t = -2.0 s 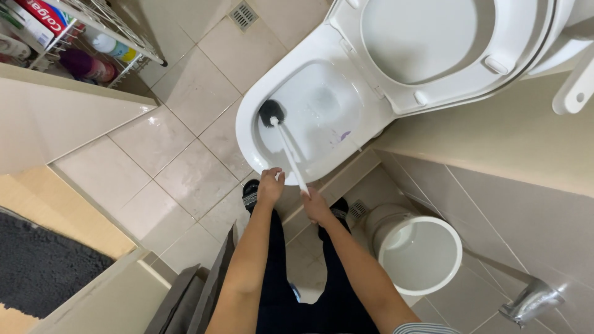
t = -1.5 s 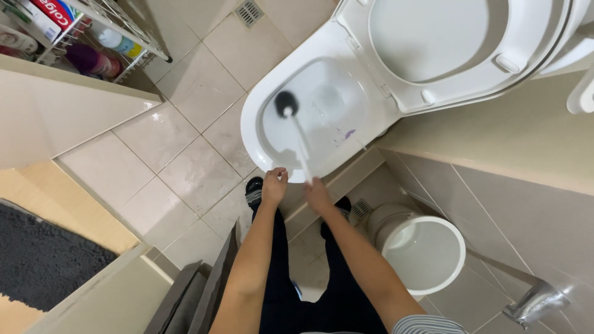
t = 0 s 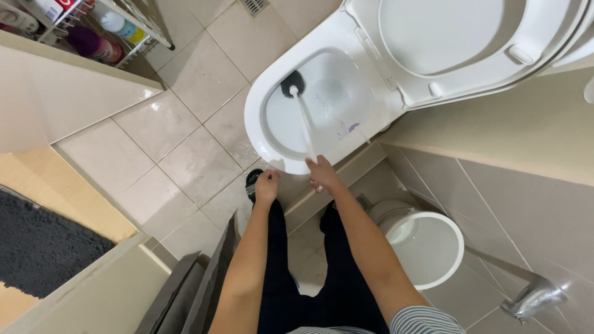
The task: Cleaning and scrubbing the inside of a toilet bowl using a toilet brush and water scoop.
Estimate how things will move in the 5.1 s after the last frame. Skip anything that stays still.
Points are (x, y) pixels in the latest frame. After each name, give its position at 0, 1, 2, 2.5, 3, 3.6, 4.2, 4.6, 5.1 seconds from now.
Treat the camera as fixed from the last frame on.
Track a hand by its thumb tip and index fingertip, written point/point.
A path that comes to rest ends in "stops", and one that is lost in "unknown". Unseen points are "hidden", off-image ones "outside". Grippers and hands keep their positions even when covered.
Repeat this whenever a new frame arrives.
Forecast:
toilet brush with white handle and black head: (304, 124) (311, 134) (332, 155) (344, 139) (364, 121) (334, 104) (289, 147) (326, 108) (291, 151)
right hand: (306, 159)/(311, 162) (324, 168)/(328, 176) (352, 177)/(360, 187) (365, 156)/(375, 162) (381, 148)/(382, 136) (348, 142)/(339, 149) (300, 185)/(300, 196) (329, 137)/(323, 149) (300, 191)/(302, 202)

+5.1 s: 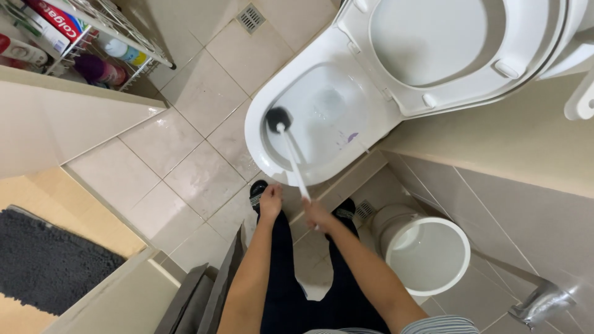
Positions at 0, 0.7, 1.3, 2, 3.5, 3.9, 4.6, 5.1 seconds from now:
toilet brush with white handle and black head: (292, 159) (273, 144) (263, 154) (265, 163) (300, 172) (277, 164) (321, 138) (303, 117)
left hand: (278, 184)/(281, 190) (268, 186)/(263, 189) (249, 187)/(241, 187) (251, 189)/(246, 186) (286, 200)/(282, 205) (271, 197)/(266, 185) (303, 172)/(300, 156) (301, 137)/(304, 134)
right hand: (304, 199)/(305, 209) (304, 193)/(304, 197) (323, 195)/(324, 195) (327, 192)/(330, 187) (322, 198)/(325, 195) (328, 199)/(330, 197) (339, 192)/(339, 192) (342, 190)/(342, 190)

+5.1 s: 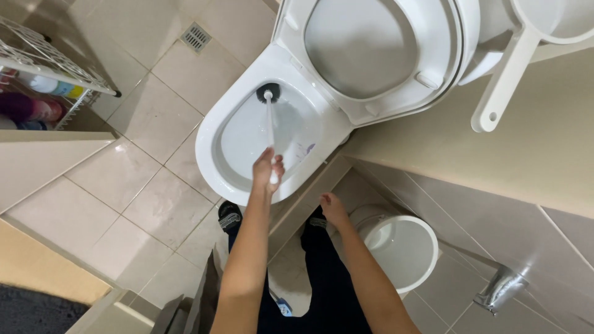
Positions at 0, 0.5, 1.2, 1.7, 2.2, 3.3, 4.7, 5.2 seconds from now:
toilet brush with white handle and black head: (271, 129) (296, 155) (297, 148) (290, 146) (273, 163) (275, 187) (267, 124) (274, 131)
left hand: (271, 150)/(274, 146) (292, 188)/(284, 174) (300, 178)/(293, 167) (294, 173)/(284, 163) (266, 202)/(261, 184) (264, 226)/(259, 211) (269, 163)/(260, 151) (273, 152)/(276, 149)
right hand: (320, 197)/(321, 196) (320, 197)/(322, 195) (327, 198)/(326, 197) (319, 195)/(318, 193) (315, 200)/(314, 198) (288, 195)/(292, 180) (297, 197)/(302, 181) (318, 198)/(324, 184)

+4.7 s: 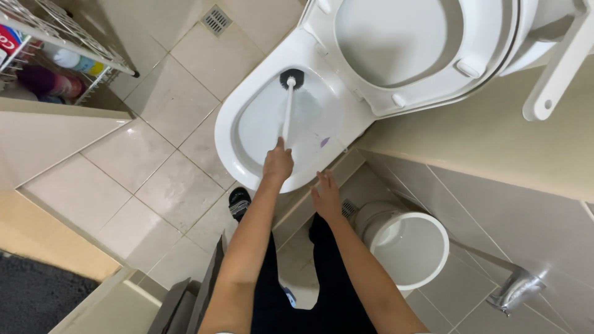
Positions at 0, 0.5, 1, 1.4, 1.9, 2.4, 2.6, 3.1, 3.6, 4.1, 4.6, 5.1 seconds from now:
toilet brush with white handle and black head: (288, 111) (293, 119) (316, 145) (321, 147) (314, 145) (286, 159) (277, 181) (258, 181) (255, 164) (255, 183) (241, 183) (270, 204)
left hand: (288, 150)/(278, 138) (292, 140)/(294, 137) (310, 174)/(303, 161) (319, 175)/(309, 166) (306, 172)/(299, 161) (275, 193)/(270, 182) (272, 213)/(264, 202) (251, 215)/(243, 208) (252, 201)/(243, 190) (254, 216)/(249, 209) (238, 209)/(241, 188) (267, 235)/(273, 228)
right hand: (312, 187)/(318, 172) (333, 190)/(339, 176) (335, 191)/(341, 177) (333, 192)/(338, 180) (332, 195)/(336, 184) (331, 195)/(335, 184) (331, 194)/(336, 184) (327, 199)/(330, 189) (318, 195)/(321, 184) (312, 205)/(314, 193) (280, 189)/(282, 180) (273, 207)/(276, 197)

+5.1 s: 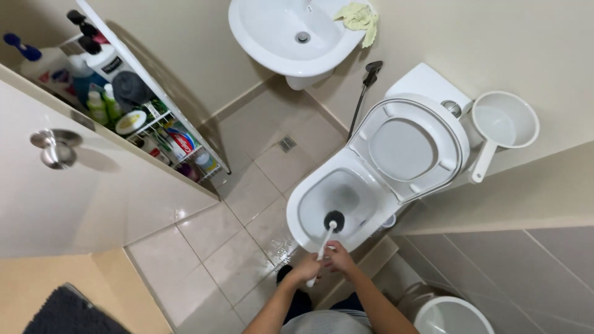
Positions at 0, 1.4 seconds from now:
toilet brush with white handle and black head: (324, 245) (329, 188)
left hand: (323, 261)/(326, 260) (335, 185)/(328, 191)
right hand: (325, 247)/(326, 244) (328, 185)/(323, 190)

